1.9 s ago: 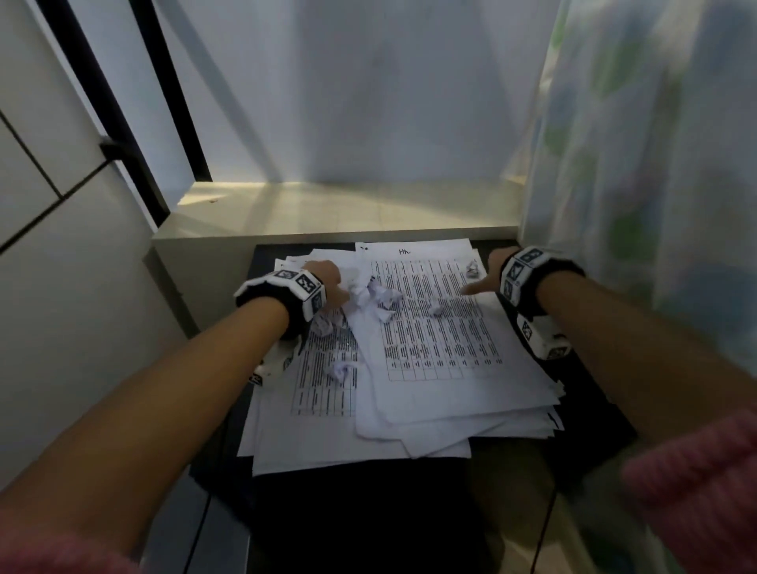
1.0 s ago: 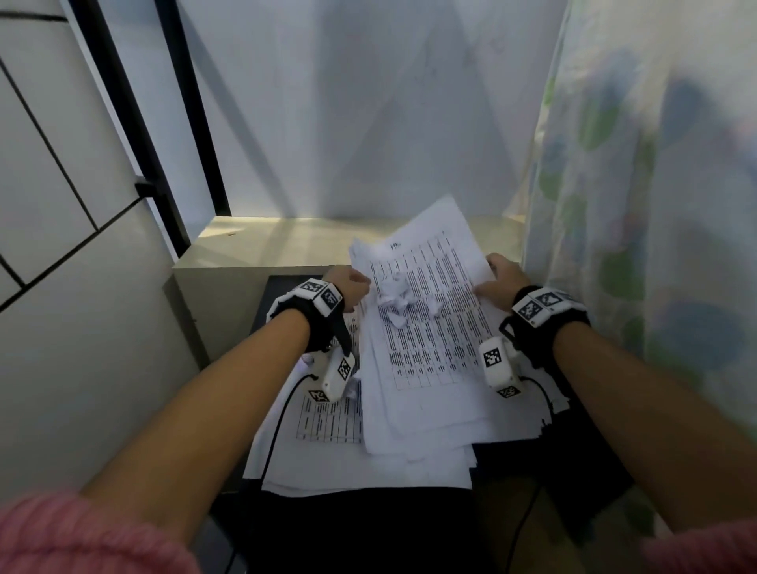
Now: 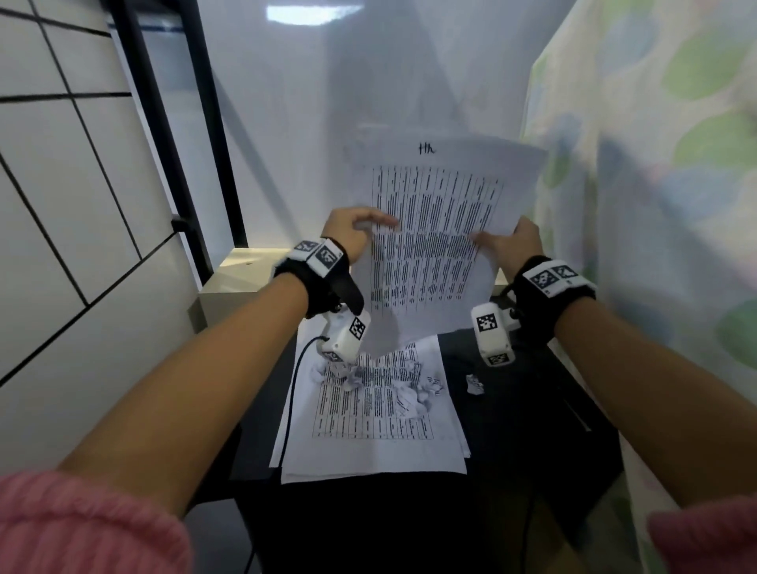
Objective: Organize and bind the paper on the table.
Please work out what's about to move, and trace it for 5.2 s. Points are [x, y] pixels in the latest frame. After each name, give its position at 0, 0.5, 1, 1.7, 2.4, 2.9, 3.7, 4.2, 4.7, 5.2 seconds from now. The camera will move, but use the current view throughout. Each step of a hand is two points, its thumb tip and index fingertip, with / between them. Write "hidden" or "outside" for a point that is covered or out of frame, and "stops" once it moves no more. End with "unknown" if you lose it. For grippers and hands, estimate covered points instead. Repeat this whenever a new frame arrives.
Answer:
stack of printed sheets marked HR: [431, 237] [423, 240] [435, 235] [469, 245] [475, 231] [434, 222] [386, 206] [354, 258] [351, 257] [355, 245]
second stack of printed sheets: [373, 402] [373, 402] [373, 402] [382, 382] [360, 318] [345, 237] [310, 180] hidden hidden hidden
bunch of crumpled paper scraps: [343, 375] [343, 375] [343, 375] [343, 375] [382, 364] [393, 384] stops
bunch of crumpled paper scraps: [414, 394] [414, 394] [414, 394] [414, 394] [406, 344] [402, 389] stops
left hand: [356, 236]/[389, 221] [354, 238]/[386, 223] [338, 258]/[352, 246] [336, 346]/[303, 342] [326, 280]/[325, 264] [334, 224]/[330, 214] [344, 228]/[309, 195] [319, 232]/[289, 213] [323, 244]/[287, 224] [322, 215]/[304, 216]
right hand: [463, 224]/[484, 224] [469, 233]/[479, 214] [484, 221]/[491, 226] [514, 238]/[522, 234] [526, 224]/[531, 219] [479, 206]/[485, 214] [431, 205]/[429, 204] [390, 232]/[396, 228] [389, 244]/[397, 232] [411, 209]/[444, 179]

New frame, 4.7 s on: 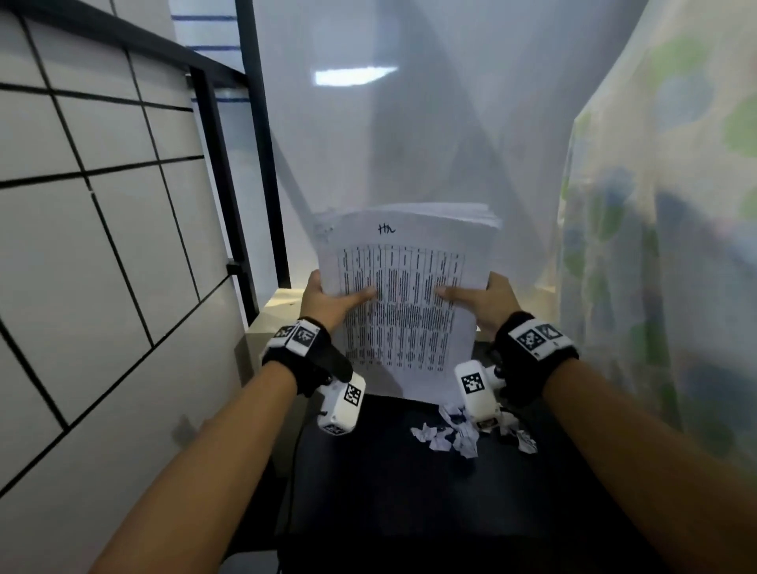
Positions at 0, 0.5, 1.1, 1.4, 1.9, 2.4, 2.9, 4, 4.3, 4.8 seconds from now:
stack of printed sheets marked HR: [400, 305] [406, 295] [399, 312] [398, 314] [396, 315] [392, 317] [386, 322] [395, 312] [397, 332] [399, 327]
left hand: [372, 292]/[337, 271] [374, 266]/[355, 265] [373, 316]/[350, 305] [371, 326]/[350, 317] [337, 252]/[327, 234] [354, 272]/[339, 259] [353, 273]/[347, 268] [347, 257]/[339, 243] [344, 296]/[337, 276] [341, 283]/[340, 268]
right hand: [437, 293]/[444, 280] [460, 260]/[493, 231] [437, 304]/[447, 287] [433, 319]/[445, 299] [440, 266]/[450, 251] [405, 223]/[451, 124] [336, 262]/[334, 181] [454, 255]/[463, 237] [447, 290]/[454, 273] [451, 287]/[458, 269]

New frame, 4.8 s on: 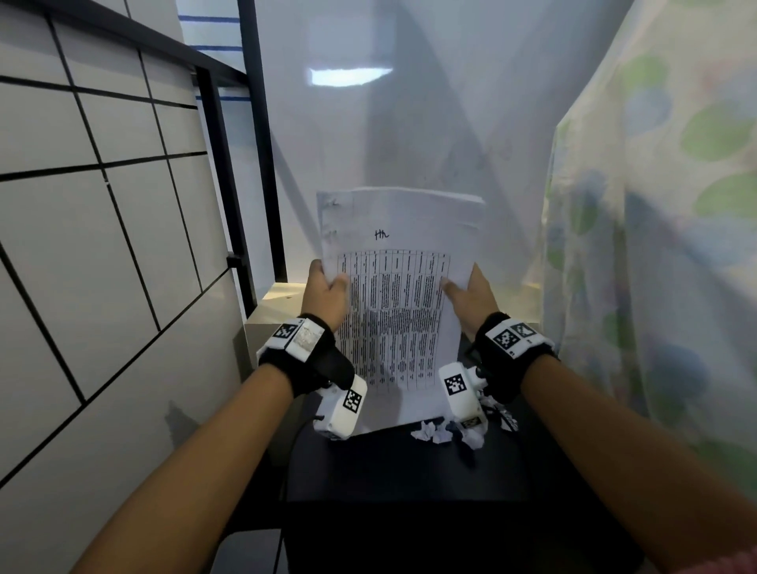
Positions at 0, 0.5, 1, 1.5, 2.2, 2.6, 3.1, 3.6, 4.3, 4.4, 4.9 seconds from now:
stack of printed sheets marked HR: [394, 314] [386, 307] [388, 308] [387, 308] [384, 306] [384, 306] [384, 305] [388, 310] [380, 316] [377, 319] [444, 284]
black stapler: hidden hidden hidden hidden hidden hidden [585, 430] [503, 189] [373, 187] [367, 188] [362, 199]
left hand: [341, 272]/[340, 258] [338, 296]/[334, 290] [331, 257]/[315, 240] [321, 249]/[293, 211] [341, 250]/[334, 235] [343, 249]/[332, 237] [343, 249]/[329, 235] [343, 251]/[335, 234] [367, 258]/[365, 245] [366, 263]/[355, 262] [371, 270]/[368, 243]
right hand: [442, 277]/[448, 261] [426, 297]/[432, 285] [431, 295]/[438, 284] [431, 293]/[437, 282] [427, 300]/[431, 287] [554, 377]/[557, 362] [571, 444]/[593, 433] [465, 202]/[485, 196] [345, 197]/[363, 187] [336, 191]/[357, 190] [335, 207]/[353, 219]

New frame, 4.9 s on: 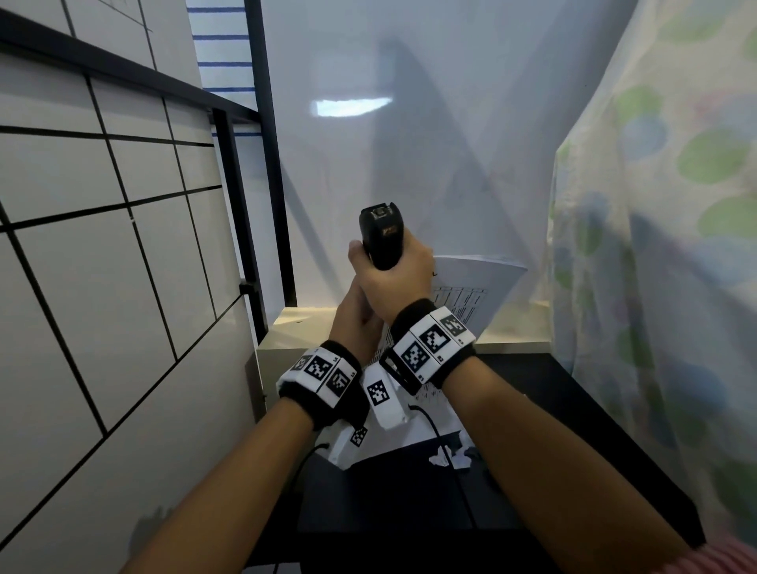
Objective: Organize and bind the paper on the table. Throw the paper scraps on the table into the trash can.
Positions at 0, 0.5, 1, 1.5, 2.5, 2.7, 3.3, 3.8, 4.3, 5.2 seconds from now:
stack of printed sheets marked HR: [455, 308] [462, 305] [400, 433] [406, 337] [419, 307] [390, 318] [366, 398] [380, 422] stops
black stapler: [382, 236] [396, 235] [398, 231] [579, 299] [630, 452] [639, 478] [639, 478] [639, 478] [639, 478] hidden
bunch of crumpled paper scraps: [450, 457] [450, 457] [450, 457] [450, 457] [450, 457] [450, 457] [450, 457] [450, 457] [450, 457] [503, 401]
bunch of crumpled paper scraps: [513, 458] [513, 458] [513, 458] [513, 458] [513, 458] [513, 458] [513, 458] [513, 458] [513, 458] [529, 399]
left hand: [384, 295]/[380, 270] [387, 293]/[383, 266] [394, 290]/[391, 268] [373, 271]/[372, 246] [354, 225]/[345, 199] [326, 230]/[313, 218] [310, 441]/[306, 426] [335, 454]/[319, 441] [342, 455]/[334, 424] [482, 455]/[481, 442]
right hand: [350, 238]/[368, 250] [365, 240]/[382, 251] [367, 232]/[382, 244] [570, 273]/[575, 280] [454, 391]/[471, 344] [460, 413]/[453, 396] [413, 441]/[416, 436] [425, 468]/[437, 456] [449, 452]/[454, 460] [524, 424]/[517, 410]

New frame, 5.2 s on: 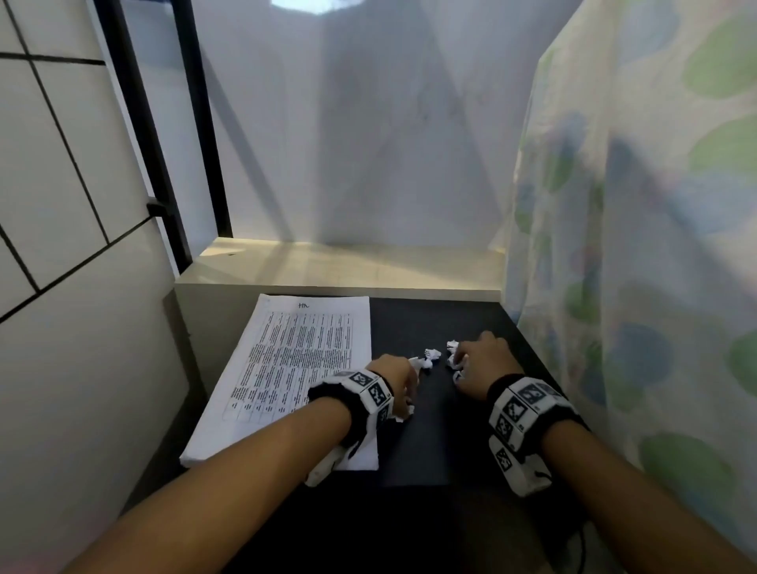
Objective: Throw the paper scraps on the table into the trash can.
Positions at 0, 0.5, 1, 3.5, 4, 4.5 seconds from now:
bunch of crumpled paper scraps: [420, 362] [400, 352] [403, 336] [403, 327] stops
bunch of crumpled paper scraps: [455, 359] [438, 359] [470, 361] stops
left hand: [408, 408]/[411, 394] [396, 337]/[399, 335] [402, 338]/[407, 328] [392, 300]/[387, 293] unknown
right hand: [458, 377]/[453, 361] [434, 364]/[429, 364] [408, 377]/[402, 370] [449, 351]/[443, 341] [439, 361]/[434, 349] [427, 384]/[412, 380]

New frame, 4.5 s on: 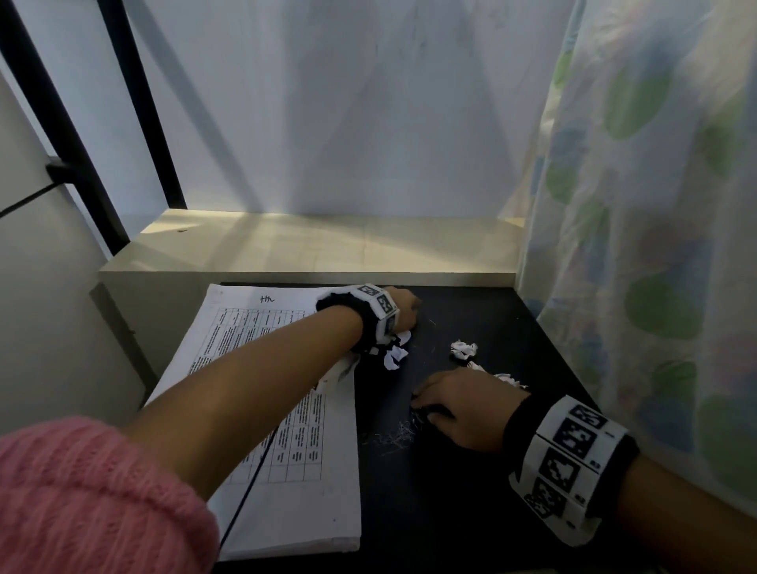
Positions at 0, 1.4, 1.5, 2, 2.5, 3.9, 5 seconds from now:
bunch of crumpled paper scraps: [395, 350] [378, 333] [381, 333] [370, 325] stops
small pile of loose staples: [396, 434] [396, 434] [396, 434] [400, 436] [403, 434] hidden [429, 434]
left hand: [409, 308]/[413, 301] [376, 325]/[372, 308] [381, 328]/[372, 317] [390, 441]/[384, 403] [391, 421]/[395, 413] [373, 403]/[372, 394] [365, 442]/[343, 453]
right hand: [426, 411]/[406, 400] [405, 366]/[399, 365] [403, 350]/[399, 343] [421, 426]/[403, 419] [419, 407]/[414, 394] [417, 428]/[403, 421] [440, 413]/[442, 413]

